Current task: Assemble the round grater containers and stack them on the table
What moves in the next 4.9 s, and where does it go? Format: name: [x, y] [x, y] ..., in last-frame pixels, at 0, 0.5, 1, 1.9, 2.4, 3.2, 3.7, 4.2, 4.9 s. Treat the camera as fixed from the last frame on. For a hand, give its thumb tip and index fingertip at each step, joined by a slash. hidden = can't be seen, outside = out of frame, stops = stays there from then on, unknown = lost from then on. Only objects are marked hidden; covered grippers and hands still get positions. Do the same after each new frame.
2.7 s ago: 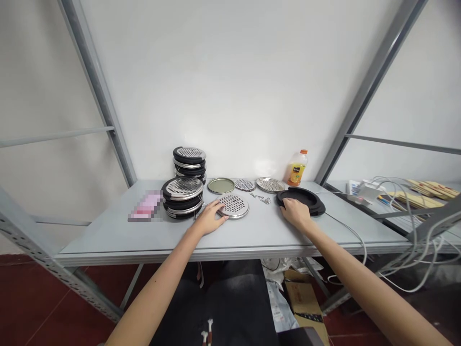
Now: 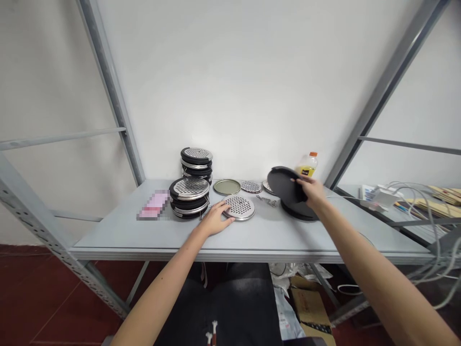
round black plastic base: [287, 185] [254, 221] [245, 207] [228, 197] [236, 209] [230, 210] [227, 212] [232, 214] [235, 214]
round perforated metal grater tin: [238, 208] hidden hidden [244, 209] [252, 194] [243, 206] [239, 207] stops
left hand: [233, 219]/[232, 206] [236, 221]/[243, 202] [241, 227]/[239, 215] [230, 208]/[227, 202] [239, 219]/[235, 215] [236, 218]/[232, 204] [231, 215]/[231, 205] [229, 212]/[226, 200] [230, 217]/[231, 202]
right hand: [297, 181]/[297, 176] [246, 204]/[239, 200] [249, 186]/[242, 186] [243, 217]/[241, 203] [261, 198]/[257, 193] [250, 209]/[248, 202] [247, 211]/[248, 200] [248, 210]/[249, 199] [246, 218]/[248, 201]

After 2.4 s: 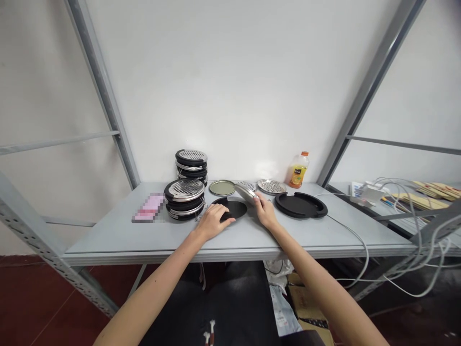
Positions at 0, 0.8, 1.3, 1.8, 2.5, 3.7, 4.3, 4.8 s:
round black plastic base: [230, 209] [225, 210] [222, 213] [227, 215] [230, 214] [224, 216] stops
round perforated metal grater tin: [246, 194] [238, 206] [234, 207] [233, 207] [234, 208] [231, 209] stops
left hand: [233, 219]/[229, 215] [230, 218]/[227, 204] [226, 215]/[226, 206] [224, 212]/[221, 200] [225, 217]/[225, 203] [228, 218]/[226, 199] [231, 227]/[223, 198] [232, 226]/[221, 197]
right hand: [255, 198]/[251, 193] [244, 208]/[242, 202] [242, 211]/[243, 200] [242, 210]/[244, 199] [241, 218]/[242, 201] [238, 209]/[234, 199] [243, 218]/[241, 201] [240, 216]/[240, 199]

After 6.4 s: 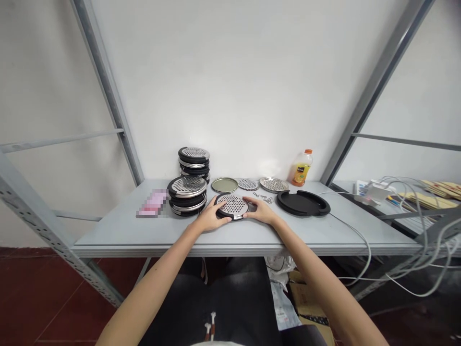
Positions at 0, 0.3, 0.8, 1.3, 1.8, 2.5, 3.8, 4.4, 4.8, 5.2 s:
round black plastic base: [230, 212] [231, 211] [228, 211] [228, 210] [228, 206] [241, 199] [232, 205] stops
round perforated metal grater tin: [232, 206] [232, 205] [230, 204] [231, 203] [236, 201] [243, 216] stops
left hand: [230, 220]/[226, 201] [231, 220]/[225, 202] [230, 221]/[224, 201] [232, 219]/[227, 201] [228, 209]/[228, 199] [230, 219]/[224, 190] [231, 218]/[224, 197] [231, 218]/[226, 202] stops
right hand: [243, 216]/[242, 197] [242, 216]/[240, 198] [240, 215]/[241, 196] [242, 214]/[242, 196] [246, 204]/[245, 195] [254, 192]/[256, 206] [263, 195]/[262, 196] [264, 189]/[265, 189] [258, 185]/[258, 187] [254, 192]/[254, 187]

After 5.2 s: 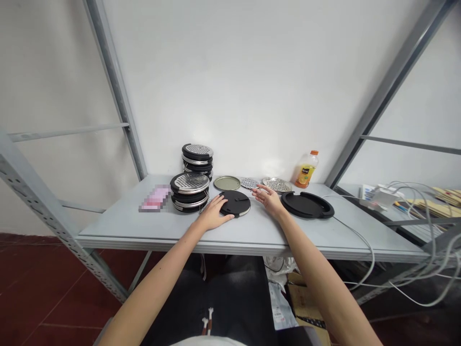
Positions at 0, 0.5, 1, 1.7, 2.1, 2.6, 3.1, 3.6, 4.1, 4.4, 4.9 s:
round black plastic base: [235, 203] [234, 203] [234, 202] [234, 203] [235, 203] [234, 203] [234, 203] [234, 203] [234, 203] [234, 204] [240, 213]
small metal clip: hidden hidden hidden hidden hidden hidden hidden hidden [257, 194] [254, 197] [241, 192]
right hand: [257, 191]/[257, 186] [258, 193]/[260, 183] [258, 194]/[259, 185] [263, 197]/[260, 184] [262, 197]/[258, 186] [255, 197]/[255, 191] [256, 192]/[256, 192] [265, 185]/[263, 186] [259, 190]/[254, 190] [255, 195]/[252, 190] [241, 190]/[239, 187]

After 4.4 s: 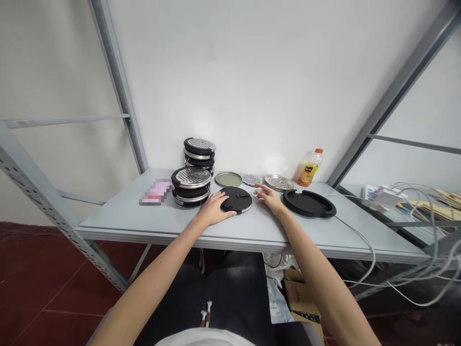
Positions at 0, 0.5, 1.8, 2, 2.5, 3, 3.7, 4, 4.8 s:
round black plastic base: [236, 200] [242, 210] [238, 206] stops
small metal clip: [256, 194] [243, 188] [238, 190] [238, 190] [238, 191] [237, 190] [237, 192] [237, 192] [238, 189]
left hand: [236, 213]/[230, 197] [246, 212]/[243, 209] [237, 196]/[236, 188] [237, 196]/[237, 187] [239, 195]/[237, 191] [238, 194]/[238, 191] [239, 195]/[238, 192] [239, 196]/[237, 193] [240, 192]/[238, 184]
right hand: [257, 191]/[254, 186] [242, 187]/[241, 184] [240, 190]/[233, 187] [241, 190]/[235, 187] [242, 192]/[235, 190] [241, 191]/[235, 192] [242, 193]/[237, 195] [242, 193]/[237, 196] [245, 190]/[241, 186]

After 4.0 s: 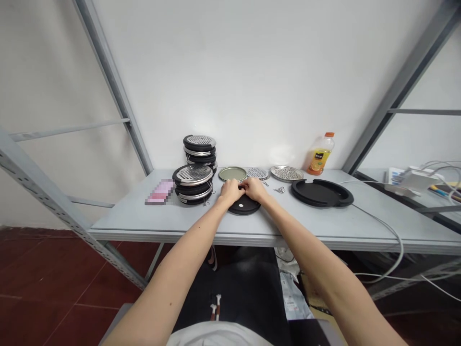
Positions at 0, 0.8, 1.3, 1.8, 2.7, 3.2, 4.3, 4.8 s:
round black plastic base: [243, 201] [243, 200] [243, 200] [242, 199] [234, 179] [231, 180] [230, 172] [245, 186]
small metal clip: [241, 186] [242, 183] hidden hidden hidden hidden hidden [235, 209]
left hand: [244, 190]/[241, 187] [244, 186]/[242, 178] [242, 213]/[241, 192] [240, 218]/[240, 192] [221, 184]/[226, 195] [225, 187]/[231, 195] [226, 179]/[227, 179] [231, 183]/[239, 187]
right hand: [246, 187]/[242, 190] [249, 184]/[245, 180] [249, 180]/[248, 179] [254, 184]/[249, 180] [254, 180]/[248, 174] [251, 176]/[248, 177] [257, 173]/[249, 175] [257, 184]/[249, 173]

